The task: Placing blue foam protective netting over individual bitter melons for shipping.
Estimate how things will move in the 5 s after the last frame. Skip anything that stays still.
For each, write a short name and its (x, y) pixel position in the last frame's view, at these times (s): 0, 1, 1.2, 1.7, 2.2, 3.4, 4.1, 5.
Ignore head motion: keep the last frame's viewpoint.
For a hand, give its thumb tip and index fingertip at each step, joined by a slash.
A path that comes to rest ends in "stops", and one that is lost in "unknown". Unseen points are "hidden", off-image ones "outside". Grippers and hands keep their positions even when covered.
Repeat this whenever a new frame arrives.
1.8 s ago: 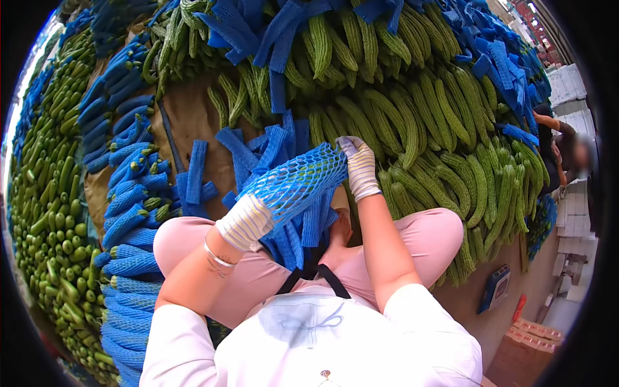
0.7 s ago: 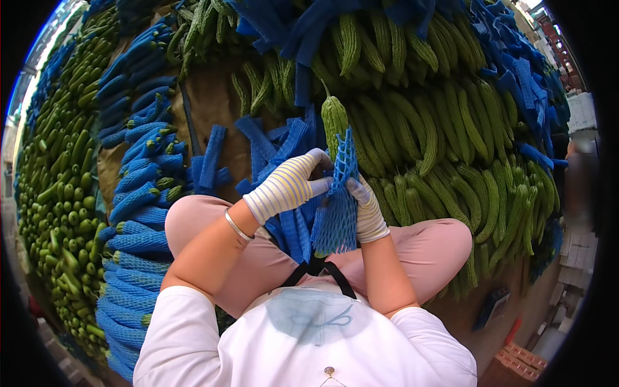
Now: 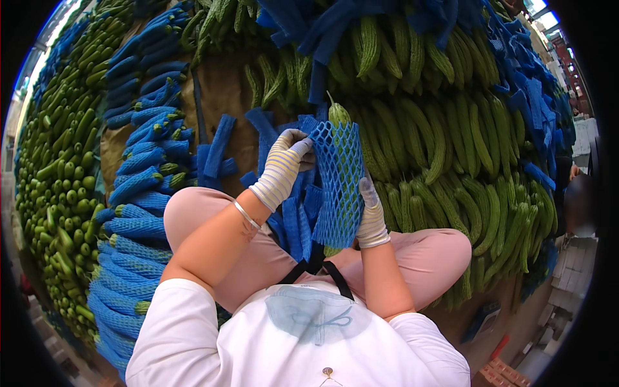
green bitter melon: (340, 177) (329, 188) (330, 193) (238, 119) (151, 224) (138, 229) stops
blue foam net sleeve: (339, 184) (326, 190) (330, 195) (237, 118) (148, 223) (138, 229) stops
blue foam net sleeve: hidden hidden hidden hidden hidden (344, 167) (354, 160) (368, 184)
left hand: (310, 140)/(311, 138) (333, 156)/(350, 163) (339, 165)/(356, 176) (231, 91)/(249, 91) (129, 192)/(122, 191) (363, 191)/(365, 187) (377, 196)/(375, 194) (355, 202)/(361, 192)
right hand: (367, 179)/(349, 160) (358, 191)/(361, 185) (380, 187)/(375, 168) (417, 162)/(412, 153) (385, 163)/(383, 156) (368, 201)/(369, 179) (374, 199)/(370, 183) (370, 192)/(369, 191)

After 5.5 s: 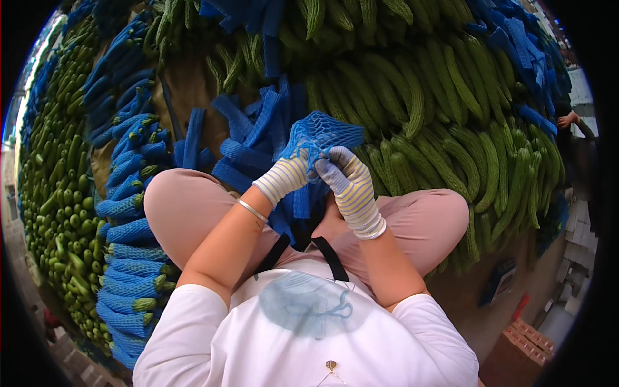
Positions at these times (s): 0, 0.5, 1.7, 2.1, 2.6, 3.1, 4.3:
blue foam net sleeve: (317, 135) (286, 156) (287, 181) (281, 189) (325, 135) (291, 146) hidden
green bitter melon: hidden hidden (358, 109) (317, 149) (318, 142) (290, 142) hidden
left hand: (319, 162)/(325, 142) (311, 130)/(327, 108) (332, 157)/(325, 123) (308, 158)/(314, 142) (288, 174)/(294, 147) (297, 161)/(283, 126) (178, 98)/(187, 75)
right hand: (318, 167)/(317, 160) (278, 218)/(271, 212) (346, 129)/(335, 124) (336, 145)/(333, 146) (367, 122)/(364, 123) (316, 172)/(314, 140) (291, 185)/(296, 167)

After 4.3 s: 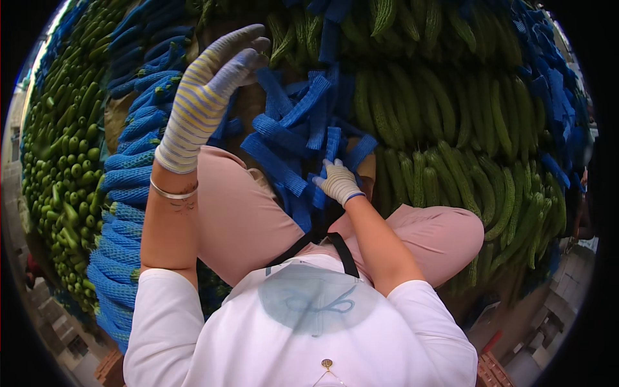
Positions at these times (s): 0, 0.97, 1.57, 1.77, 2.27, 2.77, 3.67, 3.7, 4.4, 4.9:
blue foam net sleeve: (329, 160) (363, 154) (371, 146) (357, 151) (370, 144) (355, 168) (346, 137) (343, 138) (319, 147) (303, 145)
left hand: (244, 58)/(253, 37) (362, 166)/(362, 165) (365, 175)/(377, 164) (372, 192)/(387, 184) (343, 133)/(349, 128) (335, 168)/(348, 157) (363, 145)/(387, 134) (363, 144)/(386, 133) (359, 138)/(370, 126) (346, 114)/(350, 101)
right hand: (318, 175)/(326, 158) (358, 167)/(354, 152) (337, 188)/(340, 181) (365, 159)/(361, 154) (341, 170)/(345, 167) (320, 186)/(322, 175) (297, 192)/(297, 182) (296, 193)/(295, 182) (285, 217)/(281, 205) (422, 173)/(427, 165)

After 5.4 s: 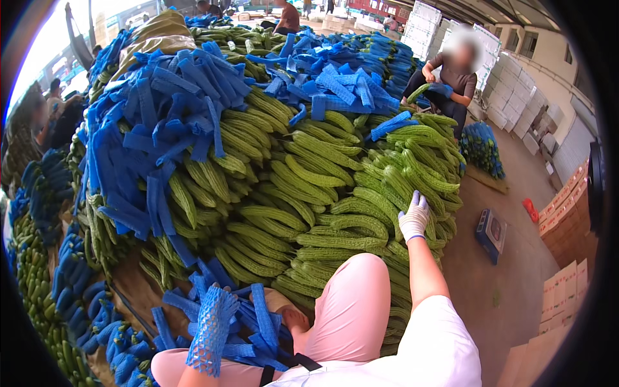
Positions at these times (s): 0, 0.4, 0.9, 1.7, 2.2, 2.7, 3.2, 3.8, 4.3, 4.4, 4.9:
blue foam net sleeve: (212, 331) (215, 328) (221, 327) (222, 336) (220, 332) (245, 304) (242, 304) (257, 303) (236, 292) (232, 287) (238, 270)
green bitter melon: (399, 184) (401, 190) (367, 172) (251, 252) (242, 276) (240, 305) (242, 293) (257, 299) (236, 292) (232, 288) (238, 269)
left hand: (212, 295)/(214, 284) (218, 292)/(221, 280) (239, 299)/(232, 279) (244, 311)/(239, 295) (249, 306)/(247, 301) (231, 317)/(238, 303) (245, 330)/(247, 315) (260, 340)/(261, 326) (217, 320)/(218, 308) (209, 317)/(212, 305) (198, 309)/(203, 294)
right hand: (404, 212)/(419, 189) (408, 205)/(420, 187) (348, 194)/(354, 176) (255, 268)/(247, 262) (238, 310)/(234, 306) (258, 269)/(260, 270) (257, 269)/(256, 269) (260, 262)/(262, 262) (268, 251)/(259, 259) (264, 254)/(254, 259) (287, 239)/(276, 235)

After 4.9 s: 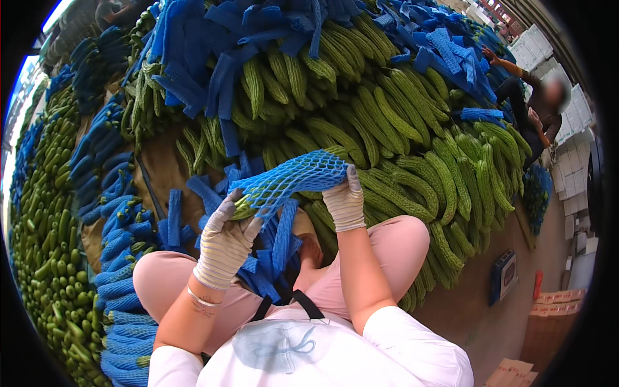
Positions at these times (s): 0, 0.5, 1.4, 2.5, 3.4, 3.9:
blue foam net sleeve: (290, 179) (289, 176) (318, 207) (193, 188) (101, 270) hidden
green bitter melon: (290, 178) (294, 175) (318, 208) (191, 183) (104, 267) hidden
left hand: (228, 206)/(241, 191) (234, 205)/(245, 192) (288, 249)/(298, 235) (181, 180)/(206, 172) (89, 270)/(99, 278) (95, 322)/(101, 328)
right hand: (352, 170)/(341, 161) (317, 186)/(308, 169) (344, 175)/(315, 175) (387, 164)/(362, 144) (341, 182)/(340, 171) (317, 183)/(317, 171)

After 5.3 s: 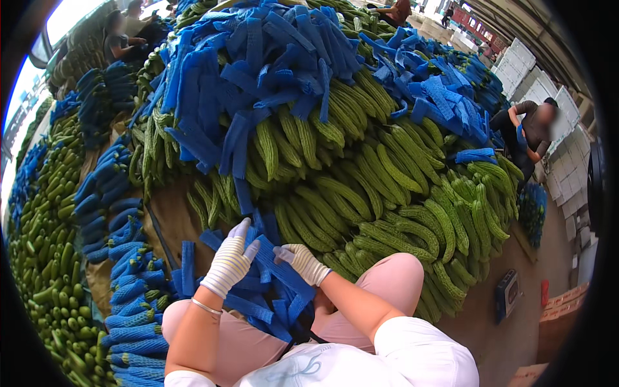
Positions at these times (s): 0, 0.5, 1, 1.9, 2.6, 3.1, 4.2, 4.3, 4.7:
blue foam net sleeve: (280, 266) (269, 245) (271, 242) (307, 235) (524, 168) (569, 296) hidden hidden hidden
blue foam net sleeve: hidden hidden hidden hidden hidden hidden (322, 252) (336, 251) (341, 257)
left hand: (258, 243)/(253, 225) (300, 257)/(295, 254) (284, 241)/(284, 248) (275, 219)/(280, 229) (290, 219)/(297, 220) (289, 202)/(293, 202) (351, 287)/(360, 264) (350, 285)/(357, 262) (310, 256)/(316, 252)
right hand: (278, 250)/(278, 261) (295, 259)/(281, 249) (304, 248)/(294, 245) (331, 247)/(328, 241) (530, 216)/(532, 208) (556, 322)/(558, 319) (339, 257)/(339, 252) (343, 256)/(343, 251) (327, 283)/(327, 278)

